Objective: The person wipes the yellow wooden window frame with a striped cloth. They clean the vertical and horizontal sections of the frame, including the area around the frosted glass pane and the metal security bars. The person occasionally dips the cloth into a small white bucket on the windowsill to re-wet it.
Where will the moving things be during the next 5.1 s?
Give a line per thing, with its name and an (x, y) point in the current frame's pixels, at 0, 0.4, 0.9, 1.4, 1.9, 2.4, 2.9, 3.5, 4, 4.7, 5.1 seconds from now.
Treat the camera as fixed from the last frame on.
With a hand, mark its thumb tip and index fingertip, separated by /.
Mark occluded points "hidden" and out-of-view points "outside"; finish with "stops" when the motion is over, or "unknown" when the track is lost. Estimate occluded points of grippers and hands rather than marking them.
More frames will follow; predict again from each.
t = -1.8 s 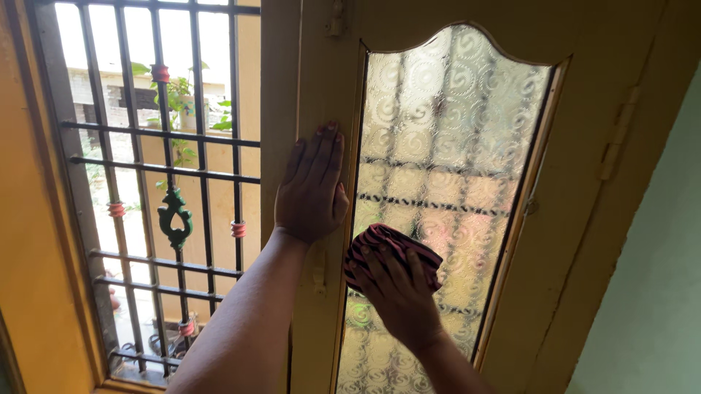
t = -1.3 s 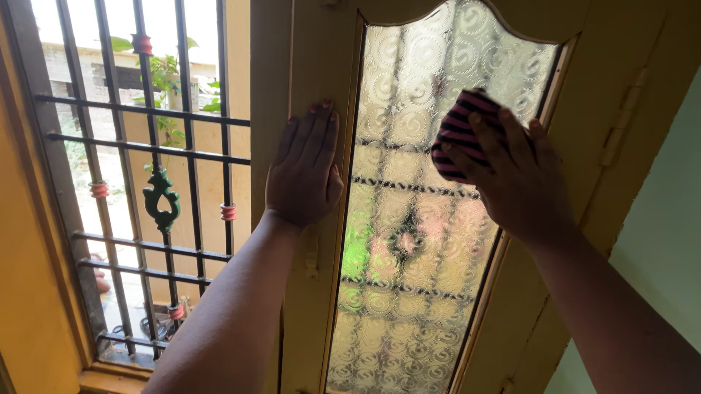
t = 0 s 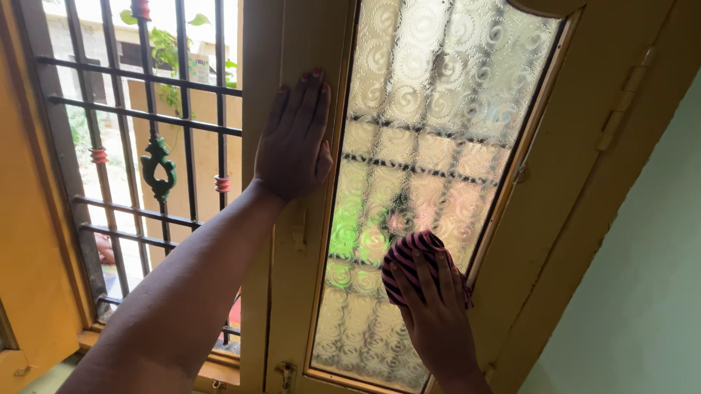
pink and black striped cloth: (424, 270) (423, 273) (418, 275) (406, 291) (363, 241) (346, 287) (358, 314) (435, 262) (427, 305) (366, 333) (346, 346)
left hand: (323, 143)/(320, 85) (332, 138)/(324, 78) (334, 247)/(359, 204) (317, 247)/(339, 229) (319, 253)/(338, 233) (319, 266)/(343, 250) (315, 274)/(342, 259) (315, 273)/(344, 258) (323, 279)/(346, 261) (324, 303)/(358, 284) (323, 300)/(358, 281)
right hand: (400, 304)/(396, 268) (391, 300)/(397, 265) (398, 312)/(392, 274) (391, 309)/(390, 283) (344, 266)/(339, 235) (335, 310)/(331, 286) (346, 333)/(342, 308) (430, 285)/(418, 261) (427, 327)/(409, 300) (353, 346)/(350, 324) (337, 363)/(331, 346)

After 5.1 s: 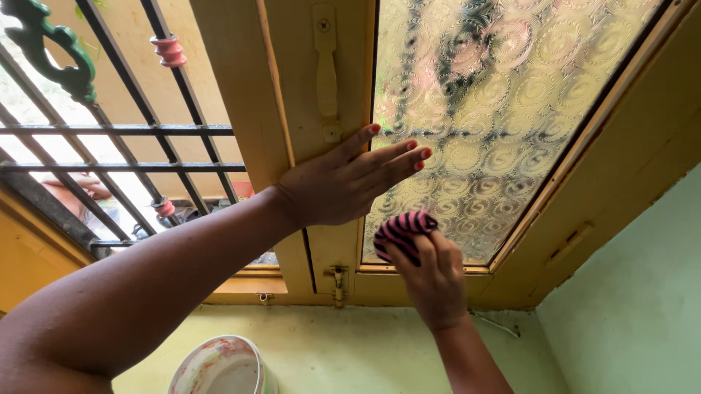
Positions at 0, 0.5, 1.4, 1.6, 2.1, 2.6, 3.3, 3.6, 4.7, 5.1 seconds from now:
pink and black striped cloth: (405, 236) (488, 225) (424, 251) (389, 260) (418, 262) (591, 105) (525, 94) (487, 161) (477, 214) (672, 107)
left hand: (373, 192)/(422, 158) (375, 186)/(424, 157) (376, 184)/(422, 157) (373, 186)/(423, 158) (375, 183)/(425, 157) (375, 183)/(420, 150) (377, 192)/(420, 151) (377, 190)/(420, 154) (384, 183)/(418, 145) (458, 155)/(490, 87)
right hand: (397, 256)/(388, 240) (477, 242)/(472, 223) (404, 263)/(410, 243) (378, 275)/(374, 254) (416, 282)/(403, 268) (549, 142)/(556, 109) (465, 137)/(471, 91) (444, 190)/(443, 157) (466, 248)/(468, 211) (627, 163)/(682, 97)

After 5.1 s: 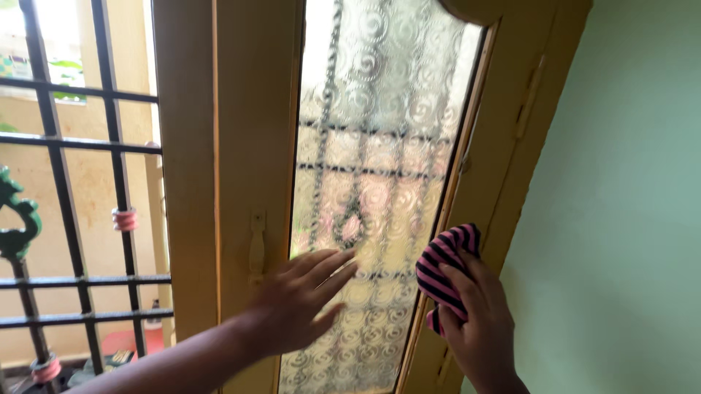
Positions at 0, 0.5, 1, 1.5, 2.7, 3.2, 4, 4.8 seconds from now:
pink and black striped cloth: (448, 270) (451, 31) (371, 2) (393, 37) (400, 14) outside (423, 58) (421, 71)
left hand: (343, 308)/(355, 263) (437, 62)/(440, 35) (424, 11)/outside (442, 34)/(431, 31) (446, 41)/(451, 14) (416, 1)/outside (486, 56)/(474, 56) (481, 61)/(478, 65)
right hand: (441, 303)/(448, 267) (420, 235)/(450, 166) (430, 205)/(440, 146) (432, 203)/(440, 146) (434, 205)/(439, 148) (433, 208)/(437, 150) (435, 208)/(440, 159) (460, 137)/(479, 74)

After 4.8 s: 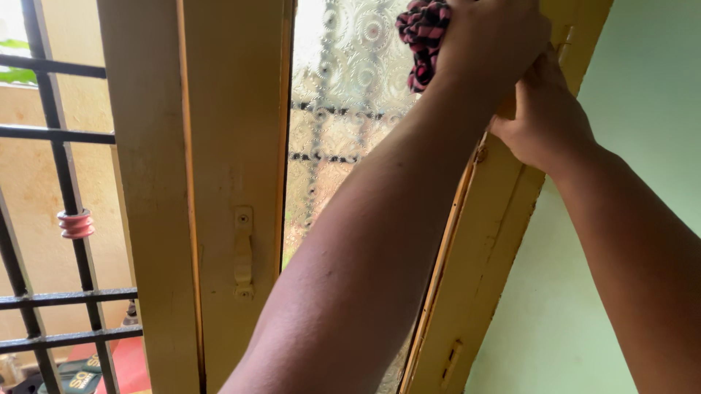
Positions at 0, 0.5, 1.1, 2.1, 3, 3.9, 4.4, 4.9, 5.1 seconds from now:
pink and black striped cloth: (436, 38) (443, 65) (431, 105) (427, 172) (417, 224) (408, 255) (412, 269) (409, 289) (407, 298)
left hand: (509, 27)/(504, 32) (527, 40)/(525, 13) (511, 95)/(505, 79) (486, 167)/(479, 158) (466, 218)/(463, 209) (454, 251)/(452, 243) (457, 266)/(452, 253) (451, 287)/(447, 274) (447, 297)/(445, 282)
right hand: (480, 118)/(507, 42) (484, 141)/(514, 63) (508, 172)/(502, 110) (500, 216)/(487, 162) (488, 247)/(483, 196) (467, 273)/(469, 229) (460, 285)/(471, 241) (455, 300)/(462, 257) (451, 312)/(458, 267)

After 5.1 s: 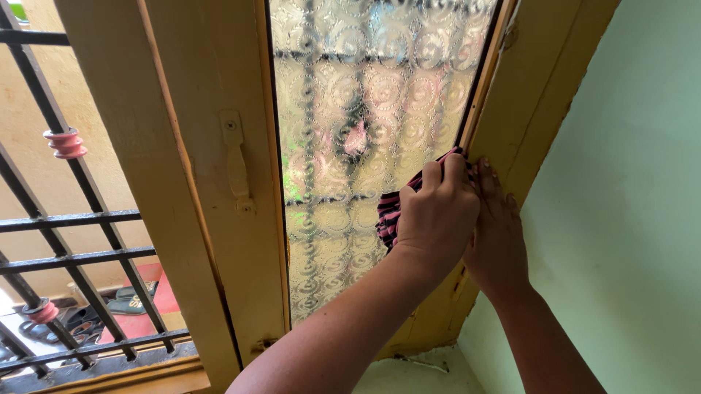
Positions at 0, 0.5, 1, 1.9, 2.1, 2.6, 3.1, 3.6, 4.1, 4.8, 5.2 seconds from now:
pink and black striped cloth: (414, 204) (410, 223) (404, 243) (398, 276) (397, 285) (394, 301) (388, 316) (378, 339) (399, 365) (414, 359) (398, 328)
left hand: (455, 201)/(453, 187) (449, 221)/(446, 207) (440, 238)/(437, 229) (430, 277)/(427, 270) (428, 289)/(424, 279) (422, 301)/(418, 289) (414, 316)/(410, 307) (407, 341)/(403, 332) (408, 352)/(408, 339) (341, 387)/(330, 349) (282, 350)/(260, 323)
right hand: (460, 217)/(469, 173) (449, 235)/(463, 195) (443, 252)/(456, 215) (428, 288)/(443, 251) (426, 299)/(439, 264) (423, 316)/(434, 280) (419, 335)/(427, 297) (429, 361)/(421, 317) (418, 380)/(418, 349) (415, 359)/(426, 329) (401, 345)/(396, 319)

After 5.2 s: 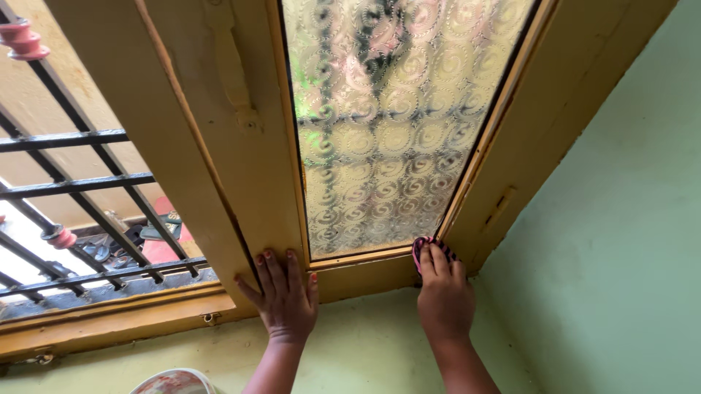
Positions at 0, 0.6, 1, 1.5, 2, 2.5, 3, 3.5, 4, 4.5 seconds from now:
pink and black striped cloth: (430, 255) (367, 261) (341, 270) (376, 267) (420, 258) (423, 260) (356, 265) (371, 265) (430, 259) (434, 262)
left hand: (312, 275)/(288, 250) (310, 273)/(291, 251) (311, 270)/(291, 250) (308, 273)/(290, 250) (308, 272)/(289, 249) (310, 272)/(291, 249) (310, 272)/(290, 250) (310, 273)/(291, 251) (311, 274)/(290, 250) (288, 203)/(268, 165)
right hand: (433, 271)/(428, 246) (367, 283)/(356, 257) (326, 293)/(317, 262) (366, 285)/(350, 253) (411, 271)/(396, 247) (422, 275)/(412, 245) (356, 295)/(340, 258) (370, 283)/(351, 254) (436, 275)/(423, 247) (433, 277)/(422, 249)

